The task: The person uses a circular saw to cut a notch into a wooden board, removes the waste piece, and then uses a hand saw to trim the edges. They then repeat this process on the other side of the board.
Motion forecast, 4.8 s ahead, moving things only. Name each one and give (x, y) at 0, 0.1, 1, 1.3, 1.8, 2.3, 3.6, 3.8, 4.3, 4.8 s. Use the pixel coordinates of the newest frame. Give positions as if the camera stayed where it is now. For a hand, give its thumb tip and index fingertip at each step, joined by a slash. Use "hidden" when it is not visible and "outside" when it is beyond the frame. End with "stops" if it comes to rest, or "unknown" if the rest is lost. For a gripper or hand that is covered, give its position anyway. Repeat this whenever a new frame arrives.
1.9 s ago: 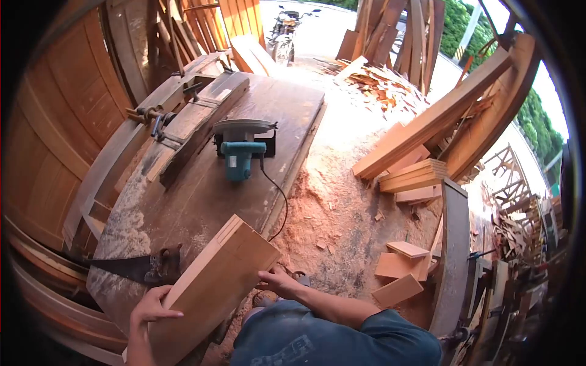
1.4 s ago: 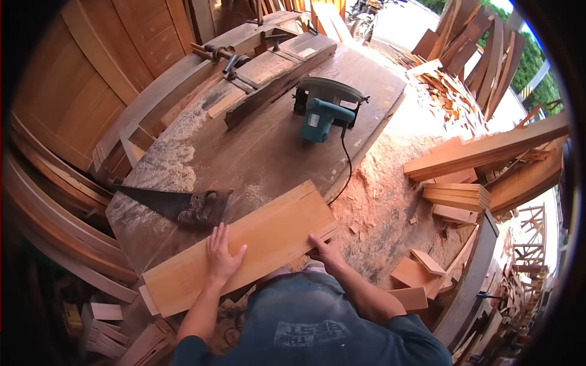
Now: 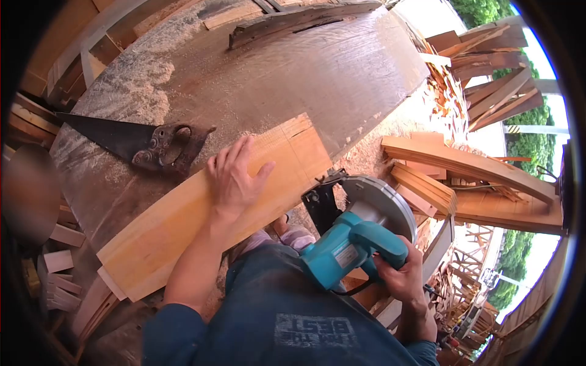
teal circular saw: (359, 233) (344, 239) (326, 229) (325, 229) (323, 227) (322, 224) (312, 207) (311, 204) (305, 192) (300, 181)
left hand: (271, 164)/(251, 137) (275, 180)/(246, 137) (263, 189)/(242, 136) unknown
right hand: (375, 258)/(379, 243) (352, 269)/(358, 250) (324, 264)/(332, 251) (324, 263)/(332, 250) (323, 263)/(333, 250) (321, 261)/(330, 247) (311, 239)/(320, 226) (308, 236)/(317, 221) (299, 223)/(309, 208) (293, 209)/(305, 196)

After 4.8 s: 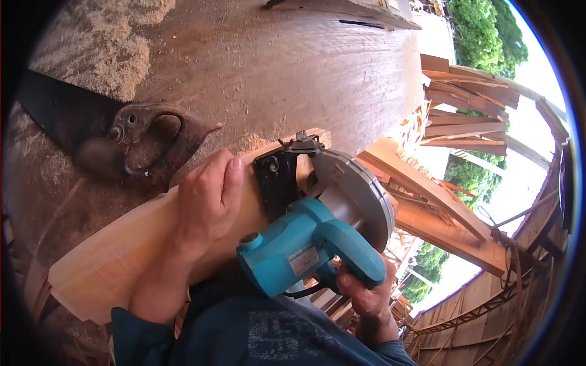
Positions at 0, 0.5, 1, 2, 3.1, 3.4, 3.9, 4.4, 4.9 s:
long light wooden board: (188, 227) (179, 233) (172, 235) (164, 238) (188, 203) stops
teal circular saw: (319, 222) (316, 209) (316, 201) (313, 170) (330, 240) (316, 236) (314, 241) (317, 240) (318, 236)
flat rectangular wood offcut: hidden hidden hidden hidden (338, 183) (363, 180) (396, 241) hidden hidden
left hand: (236, 160)/(236, 163) (212, 161)/(225, 173) (210, 158)/(213, 189) (201, 152)/(207, 180) (332, 214)/(345, 171) (372, 188)/(357, 165) (401, 242)/(399, 229) (431, 201)/(431, 194) (328, 248)/(327, 237)
right hand: (337, 278)/(341, 259) (338, 270)/(343, 253) (339, 265)/(345, 249) (343, 242)/(347, 223) (329, 244)/(329, 237) (318, 237)/(318, 232) (314, 240)/(312, 236) (316, 240)/(316, 235) (318, 237)/(317, 233)

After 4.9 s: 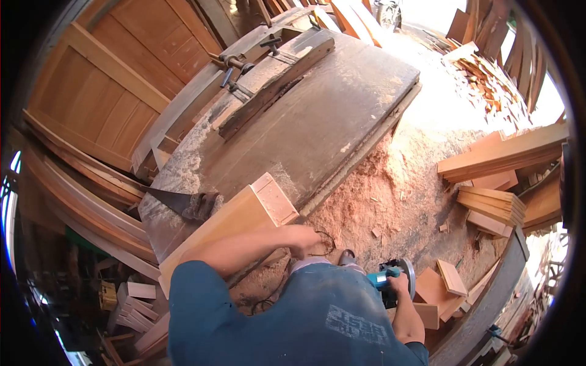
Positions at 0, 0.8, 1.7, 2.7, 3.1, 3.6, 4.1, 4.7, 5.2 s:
long light wooden board: (227, 229) (227, 229) (221, 252) (207, 231) (217, 239) (223, 243) (230, 244) hidden hidden
teal circular saw: (392, 278) (386, 280) (373, 277) (362, 268) (285, 267) (226, 246) (228, 240) stops
hand saw with dark wooden handle: (185, 203) (178, 205) (181, 177) stops
left hand: (304, 256)/(306, 247) (211, 189)/(194, 190) (262, 227)/(244, 208) (207, 213)/(197, 214) (218, 220)/(207, 206) (228, 230)/(213, 199) (229, 230)/(215, 199) unknown
right hand: (389, 278)/(392, 275) (380, 281)/(387, 279) (366, 280)/(370, 276) (366, 272)/(369, 263) (288, 289)/(296, 279) (217, 267)/(228, 259) (214, 261)/(224, 256) stops

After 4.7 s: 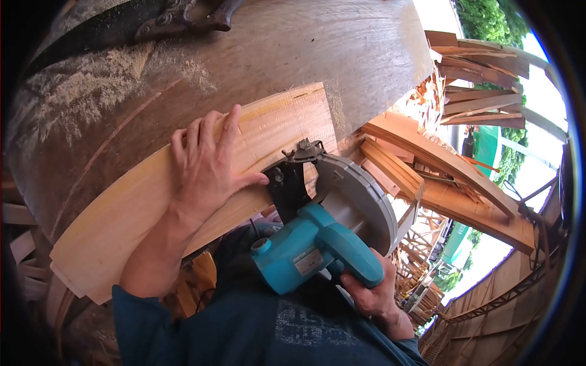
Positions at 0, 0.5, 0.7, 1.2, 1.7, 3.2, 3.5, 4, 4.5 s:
long light wooden board: hidden hidden hidden (194, 188) (193, 187) (181, 187) (176, 187) (169, 188) (163, 190)
teal circular saw: (325, 224) (324, 222) (324, 221) (323, 219) (321, 214) (317, 189) (313, 180) (310, 167) (309, 156)
right hand: (338, 277)/(345, 263) (338, 277)/(345, 261) (338, 277)/(345, 259) (338, 277)/(343, 260) (337, 274)/(344, 256) (337, 254)/(345, 234) (334, 247)/(343, 225) (334, 233)/(343, 211) (332, 217)/(341, 200)

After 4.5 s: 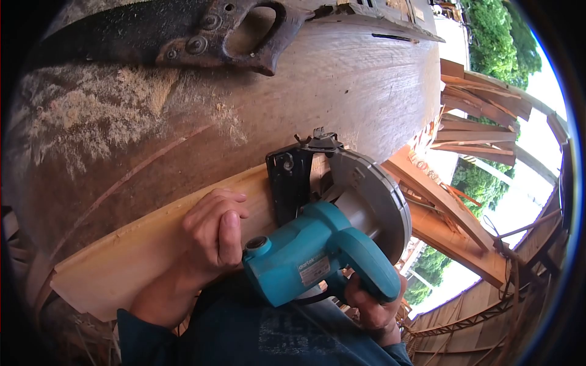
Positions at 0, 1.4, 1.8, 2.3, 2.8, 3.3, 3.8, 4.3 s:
long light wooden board: (183, 236) (181, 236) (169, 253) (197, 252) (208, 236) stops
teal circular saw: (330, 227) (330, 209) (329, 184) (422, 157) (410, 114) stops
small narrow wood strip: hidden hidden hidden (321, 116) (321, 116) (349, 116) (339, 172) hidden
flat rectangular wood offcut: hidden hidden hidden (333, 181) (333, 181) (333, 181) (333, 189) (346, 202)
small wood block offcut: hidden hidden hidden (333, 213) (333, 213) (328, 216) (339, 222) (351, 204)
left hand: (231, 212)/(239, 215) (206, 222)/(232, 226) (208, 233)/(236, 186) (275, 190)/(256, 167) (269, 169)/(254, 161) (354, 136)/(350, 125) (344, 188)/(342, 178) (347, 224)/(348, 216)
right hand: (348, 294)/(355, 279) (358, 287)/(359, 269) (363, 261)/(368, 230) (445, 200)/(447, 184) (426, 154)/(432, 138) (337, 215)/(347, 197) (340, 229)/(357, 208) (355, 212)/(349, 199)

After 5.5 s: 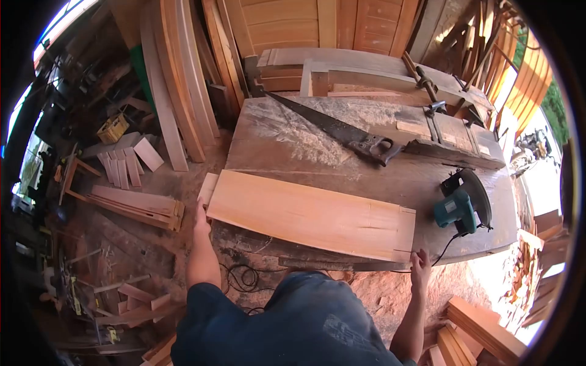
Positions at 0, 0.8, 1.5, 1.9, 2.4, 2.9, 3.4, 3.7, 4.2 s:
long light wooden board: (309, 217) (277, 194) (295, 176) (314, 181) stops
hand saw with dark wooden handle: (339, 130) (343, 131) (403, 136) (416, 226) (407, 286) (408, 284) (406, 288) (404, 296) (402, 298)
left hand: (201, 197)/(205, 201) (178, 163)/(180, 166) (318, 188)/(311, 160) (376, 183)/(364, 164) (402, 171)/(384, 171) (401, 171)/(385, 168) stops
right hand: (416, 254)/(420, 249) (384, 168)/(385, 155) (432, 173)/(432, 164) (402, 311)/(416, 299) (390, 364)/(406, 342) (395, 359)/(411, 341) (394, 358)/(412, 343) outside/(407, 355) outside/(403, 357)

